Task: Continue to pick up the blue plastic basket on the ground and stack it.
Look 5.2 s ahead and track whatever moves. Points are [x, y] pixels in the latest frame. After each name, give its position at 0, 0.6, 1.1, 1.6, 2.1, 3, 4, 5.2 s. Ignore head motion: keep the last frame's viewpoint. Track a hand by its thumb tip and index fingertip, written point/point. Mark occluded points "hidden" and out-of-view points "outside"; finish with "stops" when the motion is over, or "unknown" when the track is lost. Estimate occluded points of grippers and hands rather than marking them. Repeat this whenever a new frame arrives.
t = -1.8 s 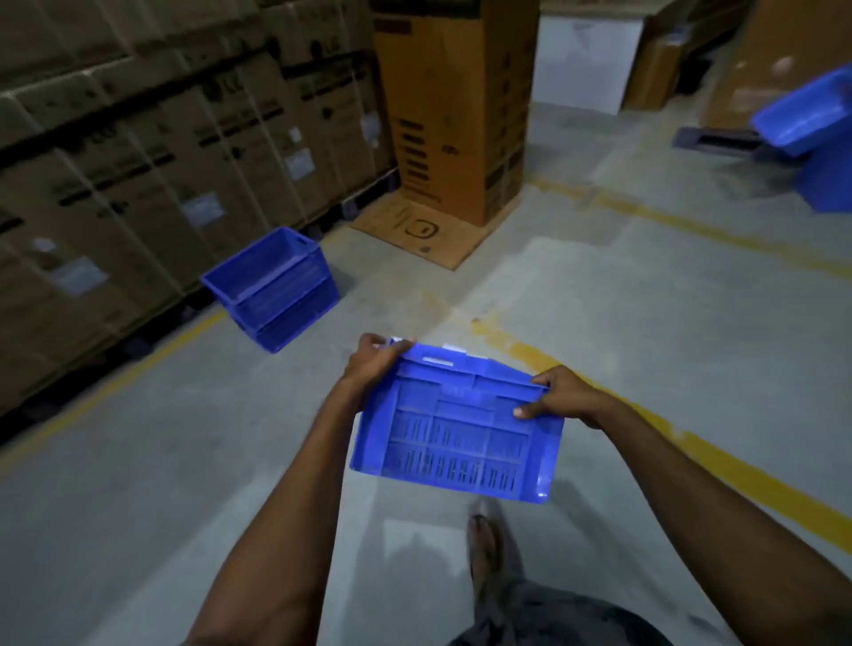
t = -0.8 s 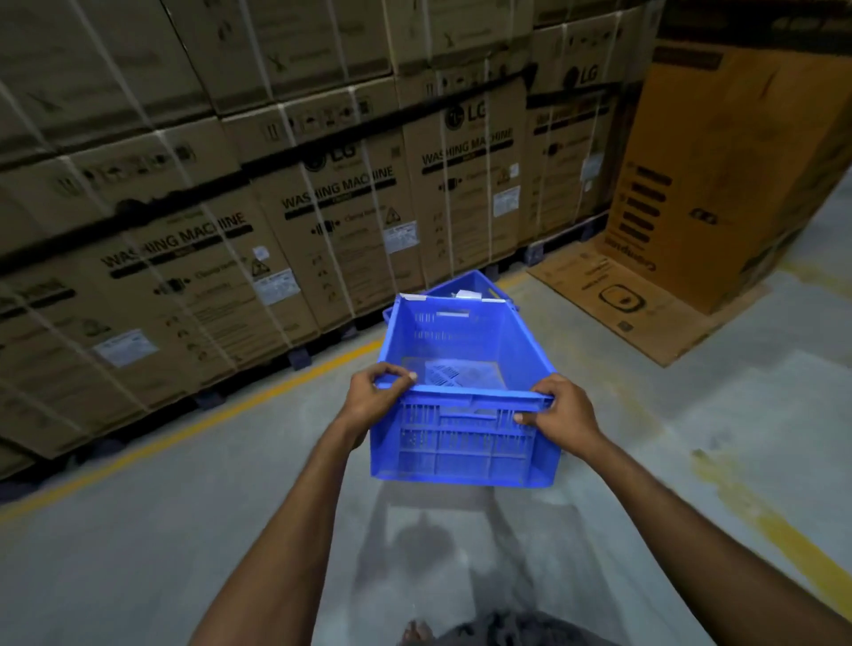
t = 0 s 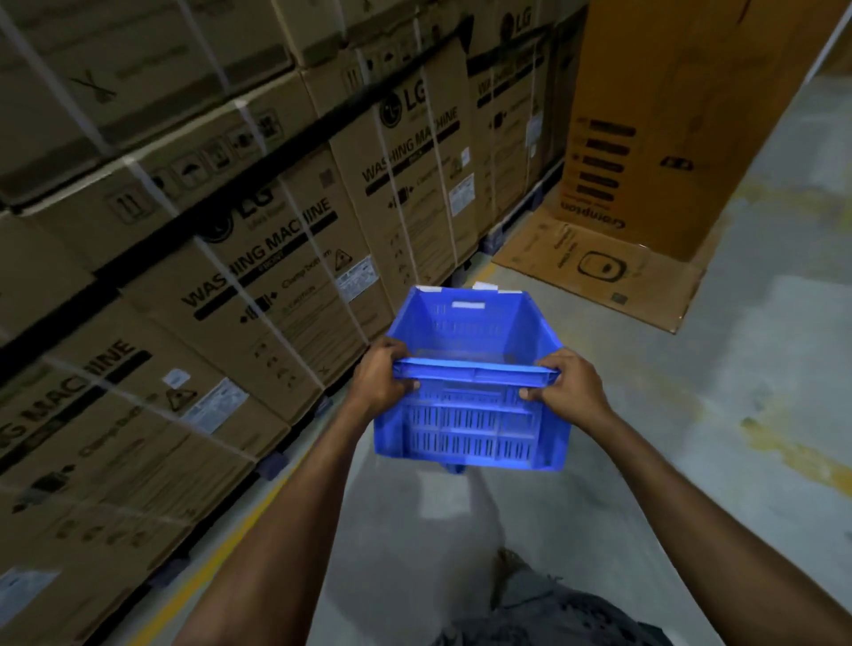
blue plastic basket with lattice bottom and white stickers: [471, 373] [427, 337] [445, 338] [459, 346] [459, 350] [457, 351] stops
left hand: [415, 390]/[408, 369] [335, 334]/[336, 321] [356, 347]/[360, 337] [374, 369]/[373, 358] [374, 379]/[373, 367] [373, 381]/[375, 369] [384, 387]/[385, 368] [415, 435]/[412, 440]
right hand: [522, 399]/[534, 378] [400, 373]/[416, 367] [417, 381]/[426, 373] [418, 403]/[431, 398] [418, 412]/[431, 407] [415, 412]/[419, 405] [421, 419]/[423, 399] [434, 447]/[439, 452]

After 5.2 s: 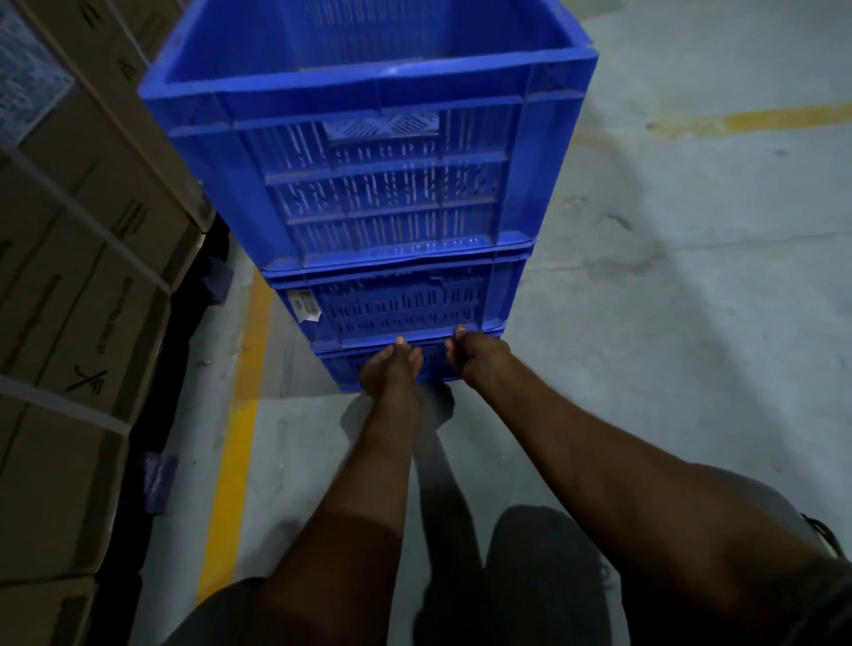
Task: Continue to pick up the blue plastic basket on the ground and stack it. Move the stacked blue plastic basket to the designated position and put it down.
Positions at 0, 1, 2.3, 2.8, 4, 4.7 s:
left hand: [407, 342]/[409, 354] [333, 261]/[363, 284] unknown
right hand: [456, 331]/[469, 331] [466, 251]/[444, 275] unknown

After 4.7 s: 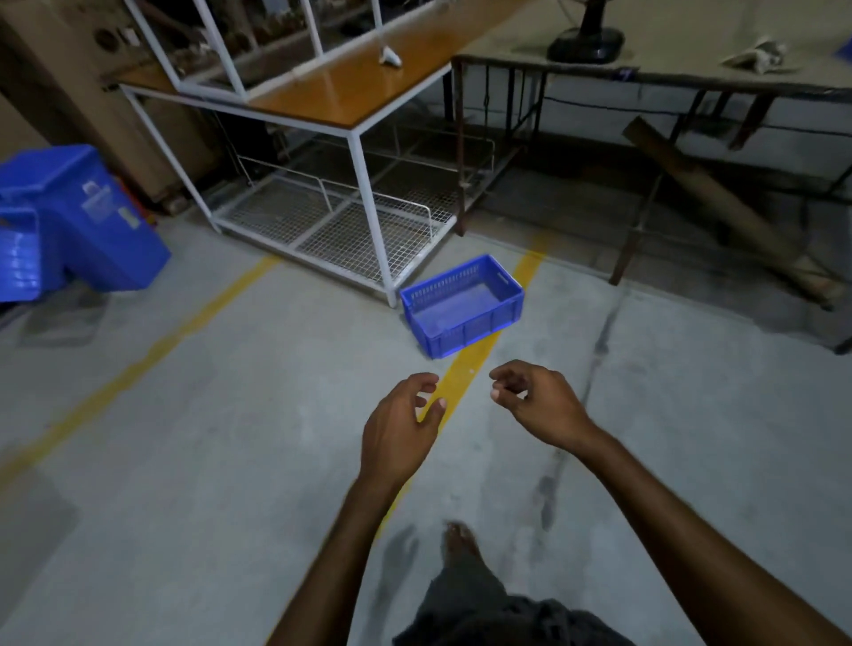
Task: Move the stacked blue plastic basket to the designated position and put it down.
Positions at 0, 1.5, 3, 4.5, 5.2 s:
blue plastic basket with solid bottom and notched rim: [462, 306] [455, 295] [503, 367] outside outside
left hand: [443, 392]/[438, 374] [373, 246]/[377, 243] [455, 225]/[462, 228] [783, 538]/[788, 518] unknown
right hand: [495, 389]/[492, 377] [392, 269]/[397, 270] [451, 300]/[467, 313] outside unknown

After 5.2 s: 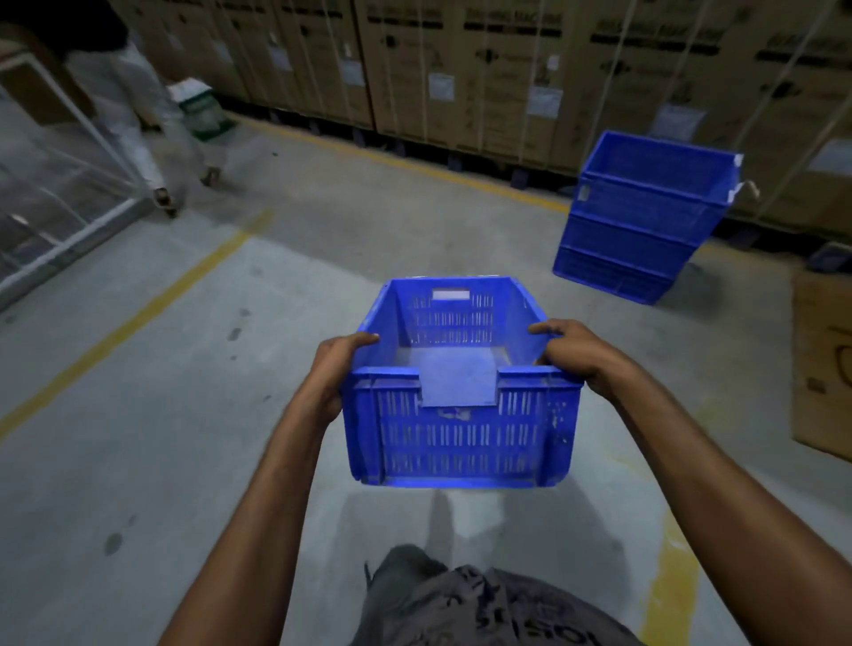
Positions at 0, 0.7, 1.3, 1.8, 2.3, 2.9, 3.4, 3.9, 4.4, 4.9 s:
blue plastic basket with solid bottom and notched rim: [459, 380] [515, 196] [641, 111] [674, 116] [679, 126] [677, 133] [671, 140] [660, 147] [647, 145] [647, 152]
left hand: [376, 327]/[381, 336] [474, 114]/[458, 111] [592, 49]/[593, 33] [628, 43]/[641, 34] [647, 58]/[655, 45] [624, 83]/[635, 79] [612, 96]/[619, 95] [613, 97]/[626, 94] [614, 96]/[617, 84] [611, 102]/[617, 100]
right hand: [537, 351]/[527, 327] [548, 153]/[570, 154] [656, 76]/[674, 75] [643, 77]/[653, 83] [640, 81]/[645, 80] [610, 102]/[614, 104] [596, 120]/[605, 126] stops

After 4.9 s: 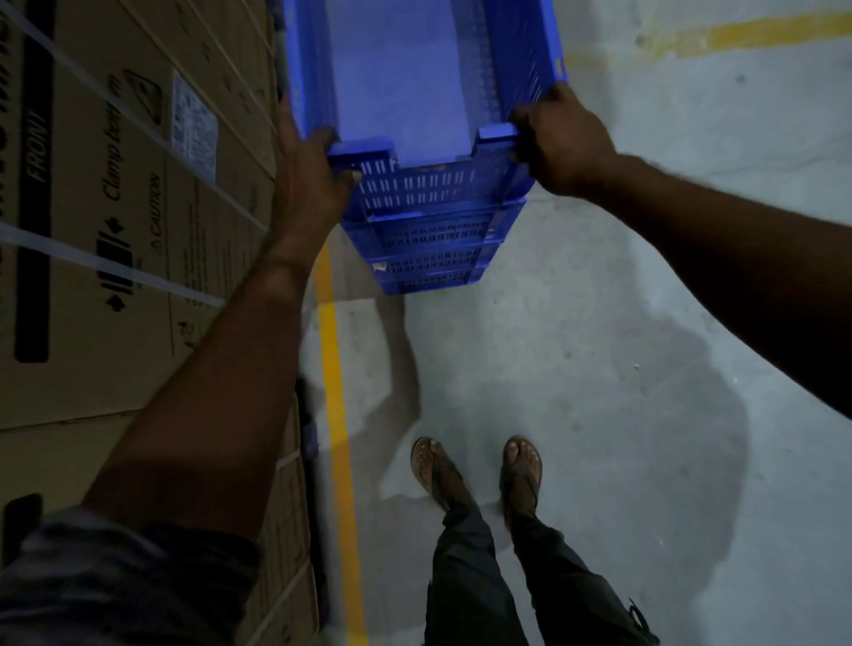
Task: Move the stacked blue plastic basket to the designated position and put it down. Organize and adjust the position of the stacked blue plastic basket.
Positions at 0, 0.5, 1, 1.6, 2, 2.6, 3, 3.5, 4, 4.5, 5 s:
blue plastic basket with solid bottom and notched rim: [419, 93] [415, 67] [403, 27] [404, 23] [414, 23] stops
left hand: [357, 175]/[341, 164] [359, 185]/[337, 142] [498, 130]/[475, 157] [563, 122]/[531, 121] [604, 154]/[585, 153] [547, 184]/[536, 180] [535, 179]/[525, 175] [533, 190]/[529, 172] [552, 173]/[547, 180] [540, 183]/[537, 183] [516, 222]/[505, 227]
right hand: [521, 154]/[522, 139] [541, 170]/[525, 130] [569, 92]/[543, 86] [575, 104]/[538, 105] [607, 44]/[553, 12] [521, 128]/[513, 125] [516, 121]/[513, 122] [521, 126]/[521, 109] [510, 123]/[517, 119] [510, 124]/[519, 125] [498, 185]/[495, 183]

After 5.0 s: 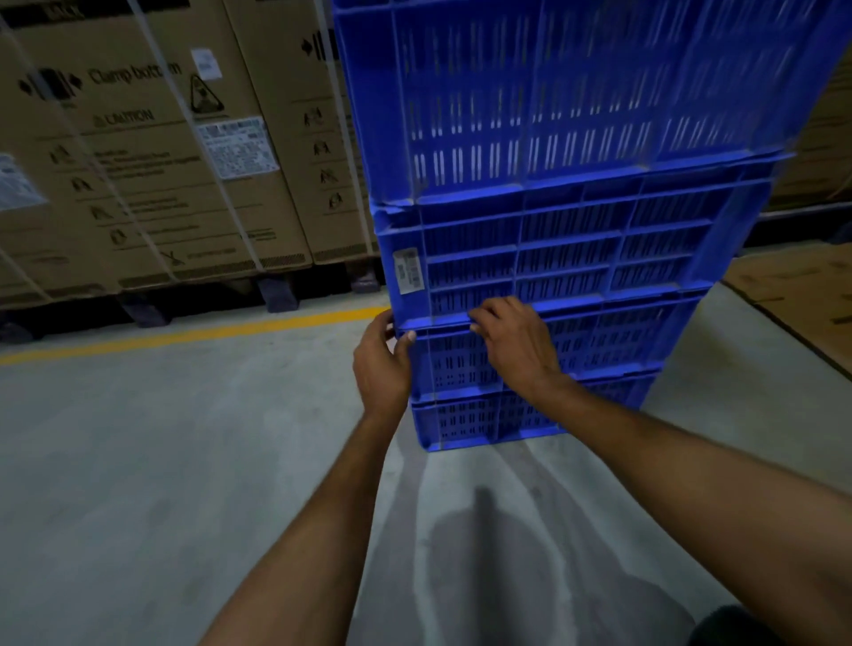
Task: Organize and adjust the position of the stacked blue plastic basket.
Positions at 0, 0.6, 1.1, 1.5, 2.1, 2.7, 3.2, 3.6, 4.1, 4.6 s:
left hand: [411, 329]/[399, 312] [410, 325]/[396, 322] [414, 326]/[393, 325] [397, 317]/[391, 330] [389, 244]/[359, 220] [372, 216]/[363, 183] [399, 336]/[399, 328] [398, 338]/[394, 315] [396, 342]/[389, 319] [503, 334]/[499, 321]
right hand: [482, 328]/[480, 318] [487, 317]/[477, 312] [482, 316]/[473, 316] [482, 330]/[466, 313] [460, 222]/[439, 190] [461, 198]/[453, 190] [483, 335]/[465, 316] [470, 320]/[464, 308] [468, 323]/[464, 315] [580, 311]/[578, 298]

